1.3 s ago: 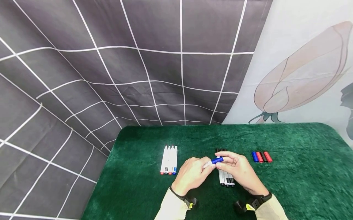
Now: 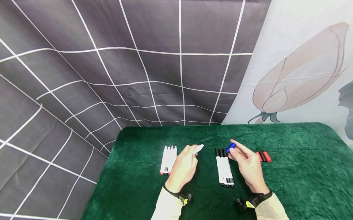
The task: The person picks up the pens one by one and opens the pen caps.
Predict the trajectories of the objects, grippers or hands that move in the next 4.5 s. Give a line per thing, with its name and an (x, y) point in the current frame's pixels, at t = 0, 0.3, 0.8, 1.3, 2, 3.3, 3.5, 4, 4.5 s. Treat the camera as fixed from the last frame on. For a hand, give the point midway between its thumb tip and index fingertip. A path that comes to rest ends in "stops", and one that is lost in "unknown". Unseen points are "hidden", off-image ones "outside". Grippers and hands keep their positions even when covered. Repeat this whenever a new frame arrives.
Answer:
white marker with blue end: (196, 152) (183, 147) (168, 147) (160, 149) (158, 152) (160, 160) stops
blue marker cap: (231, 147) (244, 145) (257, 144) (266, 148) (272, 151) (271, 153) stops
left hand: (199, 151) (186, 146) (169, 146) (161, 150) (159, 154) (167, 150) (184, 148) (220, 163) (225, 174)
right hand: (234, 145) (247, 140) (262, 142) (272, 149) (279, 152) (278, 154) (278, 154) (278, 150) (255, 146)

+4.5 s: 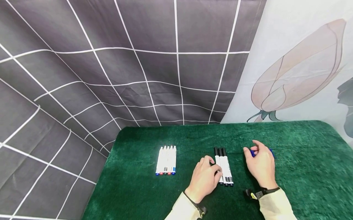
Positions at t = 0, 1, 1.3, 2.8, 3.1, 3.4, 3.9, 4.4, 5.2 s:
white marker with black end: (220, 169) (209, 156) (212, 156) (211, 162) (211, 163) (211, 163) (210, 164) stops
black marker cap: (216, 151) (217, 144) (225, 148) (220, 161) (220, 161) (221, 161) (220, 162) stops
left hand: (224, 173) (207, 163) (208, 162) (218, 161) (218, 161) (218, 161) (219, 163) (218, 166) (215, 170)
right hand: (254, 145) (237, 148) (233, 148) (219, 161) (219, 161) (219, 161) (219, 162) stops

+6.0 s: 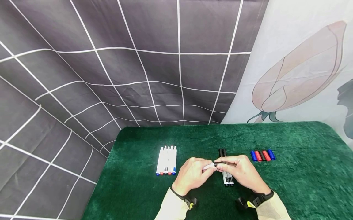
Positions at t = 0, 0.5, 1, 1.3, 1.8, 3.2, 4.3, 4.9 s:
white marker with black end: (208, 166) (206, 166) (205, 165) (204, 164) (199, 160) (190, 154) (171, 145) (163, 146)
black marker cap: (219, 164) (221, 162) (222, 159) (226, 157) (227, 156) (234, 150) (255, 144) (270, 146)
left hand: (217, 170) (217, 168) (215, 168) (213, 167) (209, 160) (199, 152) (175, 144) (165, 146)
right hand: (219, 165) (221, 163) (221, 158) (230, 154) (229, 156) (237, 149) (258, 145) (275, 147)

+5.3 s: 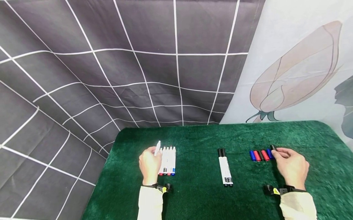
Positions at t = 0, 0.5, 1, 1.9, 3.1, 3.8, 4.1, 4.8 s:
white marker with black end: (157, 149) (155, 152) (156, 152) (157, 152) (156, 161) stops
white marker with black end: (223, 171) (223, 171) (223, 171) (223, 171) (223, 171) (223, 170) (222, 170) (214, 165)
left hand: (159, 150) (156, 154) (156, 155) (157, 154) (201, 152) (227, 174) (229, 177) (220, 177)
right hand: (280, 150) (283, 152) (281, 153) (279, 153) (278, 148) (270, 147) (267, 146) (262, 147)

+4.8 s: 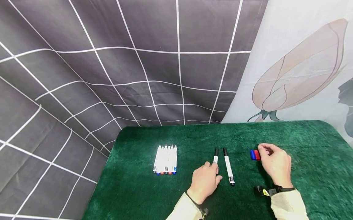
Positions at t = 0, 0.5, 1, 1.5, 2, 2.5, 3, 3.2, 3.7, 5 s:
white marker with black end: (215, 164) (210, 152) (217, 155) (216, 157) (214, 160) (216, 160) (215, 162) (215, 163) (212, 164) (207, 166)
black marker cap: (216, 152) (217, 139) (231, 151) (230, 155) (224, 158) (225, 158) (224, 161) (223, 161) stops
left hand: (221, 176) (211, 155) (216, 156) (216, 157) (220, 159) (221, 160) (220, 164) (220, 165) (217, 169) (216, 169)
right hand: (264, 146) (247, 146) (234, 149) (230, 154) (225, 158) (224, 158) (225, 160) (224, 160) (223, 161) (221, 163)

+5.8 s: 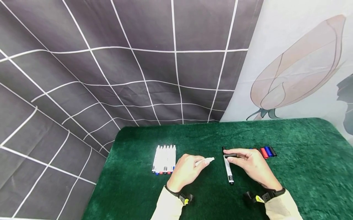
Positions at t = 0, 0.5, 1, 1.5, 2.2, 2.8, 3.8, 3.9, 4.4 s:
white marker with black end: (203, 162) (200, 160) (189, 152) (174, 144) (159, 144) (152, 145) (151, 149) (152, 150) (153, 151)
black marker cap: (230, 156) (231, 153) (234, 151) (243, 147) (262, 145) (273, 141) (279, 148) (278, 148) (275, 150)
left hand: (209, 165) (206, 163) (194, 152) (177, 145) (161, 144) (154, 146) (152, 153) (152, 154) (153, 156)
right hand: (229, 155) (235, 152) (240, 149) (244, 144) (267, 143) (279, 140) (287, 149) (286, 149) (284, 151)

